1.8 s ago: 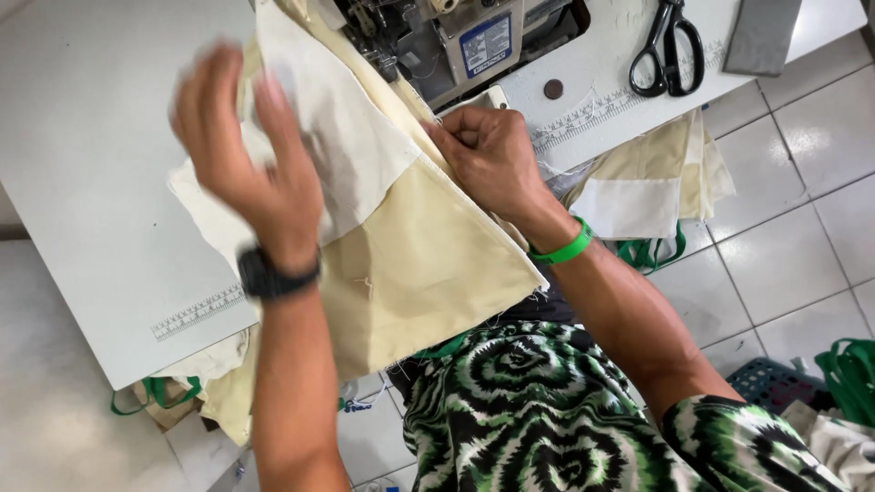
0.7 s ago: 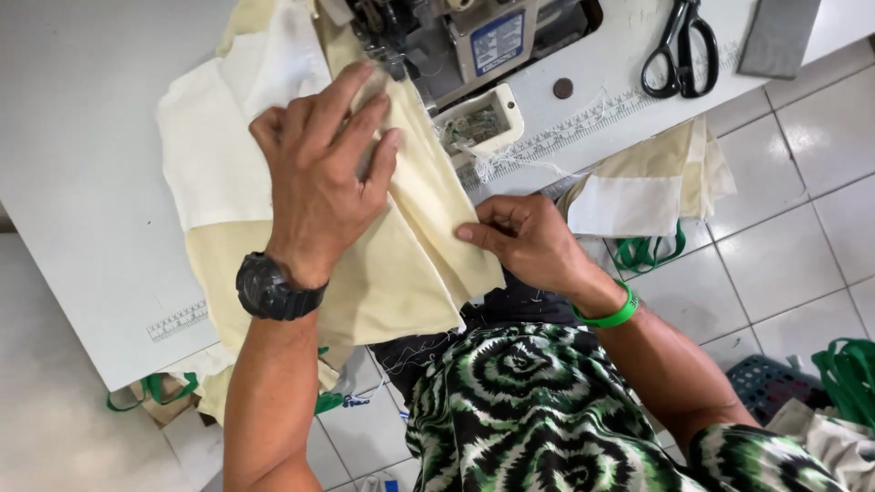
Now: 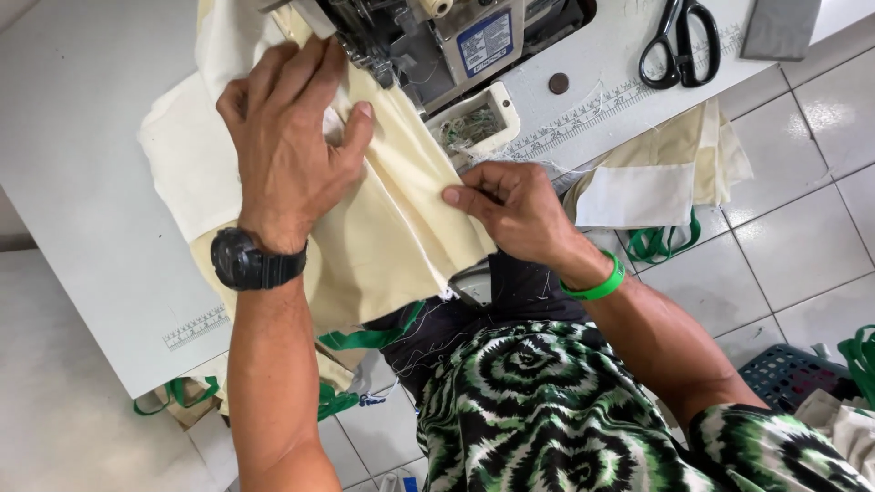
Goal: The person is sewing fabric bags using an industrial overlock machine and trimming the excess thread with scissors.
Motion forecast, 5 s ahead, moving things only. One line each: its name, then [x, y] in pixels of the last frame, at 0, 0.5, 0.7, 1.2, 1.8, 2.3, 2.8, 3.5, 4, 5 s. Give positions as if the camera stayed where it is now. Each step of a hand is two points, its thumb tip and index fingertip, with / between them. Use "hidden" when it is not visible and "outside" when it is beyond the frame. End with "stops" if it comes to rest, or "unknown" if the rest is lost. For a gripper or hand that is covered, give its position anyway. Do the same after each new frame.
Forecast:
cream and white fabric bag with green handles: [321, 178] [301, 171] [297, 167] [284, 160] [270, 146] [244, 137] [229, 122] [175, 108] [142, 109] [147, 161]
black tailor scissors: [680, 25] [680, 25] [680, 25] [680, 25] [680, 25] [680, 25] [680, 25] [668, 21] [606, 288] [312, 224]
left hand: [363, 112]/[340, 49] [328, 75]/[297, 34] [502, 304]/[500, 269] [475, 312]/[463, 305] [385, 136]/[366, 102] [396, 167]/[400, 135] [399, 157]/[385, 122] [333, 84]/[345, 58] [275, 22]/[292, 21] [244, 109]/[219, 102]
right hand: [446, 195]/[455, 206] [427, 179]/[456, 198] [431, 217]/[438, 215] [433, 204]/[440, 201] [432, 181]/[441, 186] [413, 142]/[437, 131] [430, 112]/[453, 112] [658, 84]/[696, 31] [682, 355]/[638, 282] [385, 221]/[407, 209]

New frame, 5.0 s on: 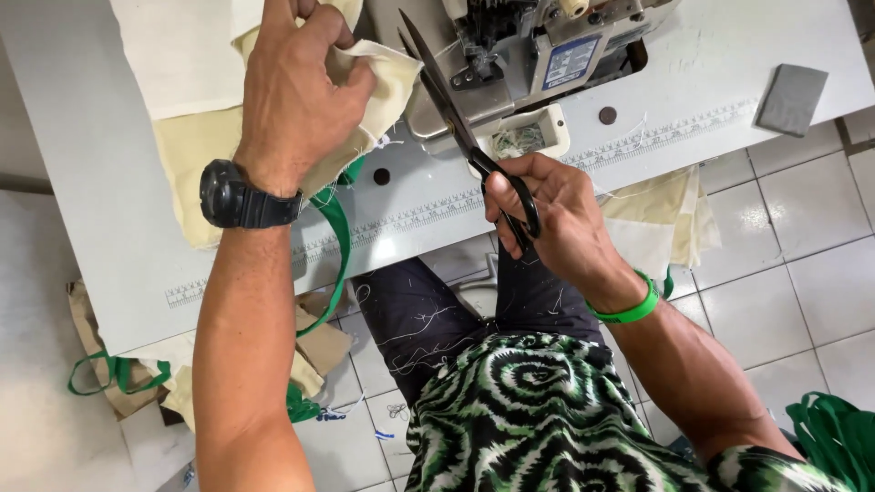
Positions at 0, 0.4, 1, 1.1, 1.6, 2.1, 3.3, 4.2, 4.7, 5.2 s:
cream and white fabric bag with green handles: [239, 96] [270, 163] [270, 163] [270, 163] [270, 163] [270, 163] hidden [263, 206] [240, 229] [207, 235]
black tailor scissors: [472, 150] [524, 222] [516, 308] [479, 299] [412, 248] [468, 277] [665, 280] [629, 283] [596, 290] [573, 294]
left hand: [360, 64]/[343, 51] [323, 148]/[305, 120] [329, 229]/[324, 221] [314, 229]/[310, 224] [322, 239]/[326, 240] [198, 286]/[180, 283] unknown
right hand: [494, 179]/[496, 180] [583, 278]/[559, 250] [594, 365]/[541, 302] [555, 336]/[511, 291] [485, 284]/[459, 240] [557, 318]/[513, 269] [745, 347]/[683, 282] [696, 337]/[658, 286] [669, 341]/[619, 290] [647, 346]/[600, 292]

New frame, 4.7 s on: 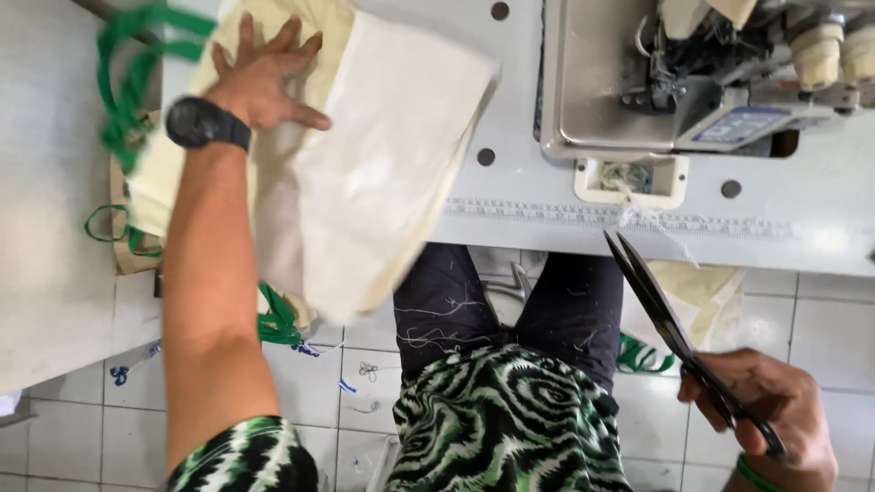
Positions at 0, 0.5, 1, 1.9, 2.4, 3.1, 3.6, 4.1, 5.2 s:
cream and white fabric bag with green handles: [335, 150] [313, 145] [282, 137] [272, 153] [272, 153] [267, 134] [270, 120] [262, 137] [313, 147]
black tailor scissors: [686, 355] [659, 349] [591, 310] [479, 289] [496, 262] [517, 272] [528, 280] [499, 287] [494, 243]
right hand: [750, 435]/[697, 362] [721, 430]/[677, 356] [640, 386]/[601, 324] [542, 339]/[502, 302] [548, 323]/[517, 280] [599, 334]/[539, 293] [604, 342]/[547, 302] [573, 343]/[522, 304] [541, 319]/[517, 273]

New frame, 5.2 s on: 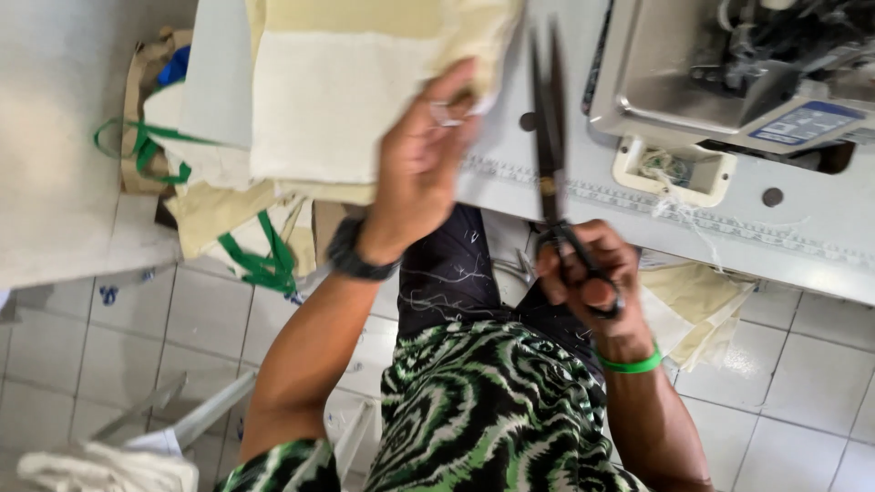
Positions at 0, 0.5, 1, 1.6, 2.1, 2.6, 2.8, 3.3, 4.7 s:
cream and white fabric bag with green handles: [369, 75] [425, 76] [425, 76] [425, 76] [425, 76] [425, 76] [425, 76] [409, 78] [396, 28]
black tailor scissors: [551, 205] [595, 244] [468, 257] [381, 229] [383, 235] [364, 217] [384, 229] [449, 248] [784, 341]
left hand: [474, 122]/[478, 93] [472, 270]/[457, 272] [297, 184]/[297, 176] [290, 207]/[297, 207] [279, 206]/[289, 208] [288, 210]/[297, 216] [269, 211]/[275, 225] [284, 173]/[276, 170] [328, 146]/[305, 143]
right hand: [587, 291]/[568, 240] [638, 337]/[612, 274] [505, 325]/[491, 272] [412, 270]/[405, 237] [421, 271]/[411, 240] [399, 256]/[386, 222] [434, 278]/[420, 244] [498, 294]/[475, 266] [789, 404]/[794, 352]

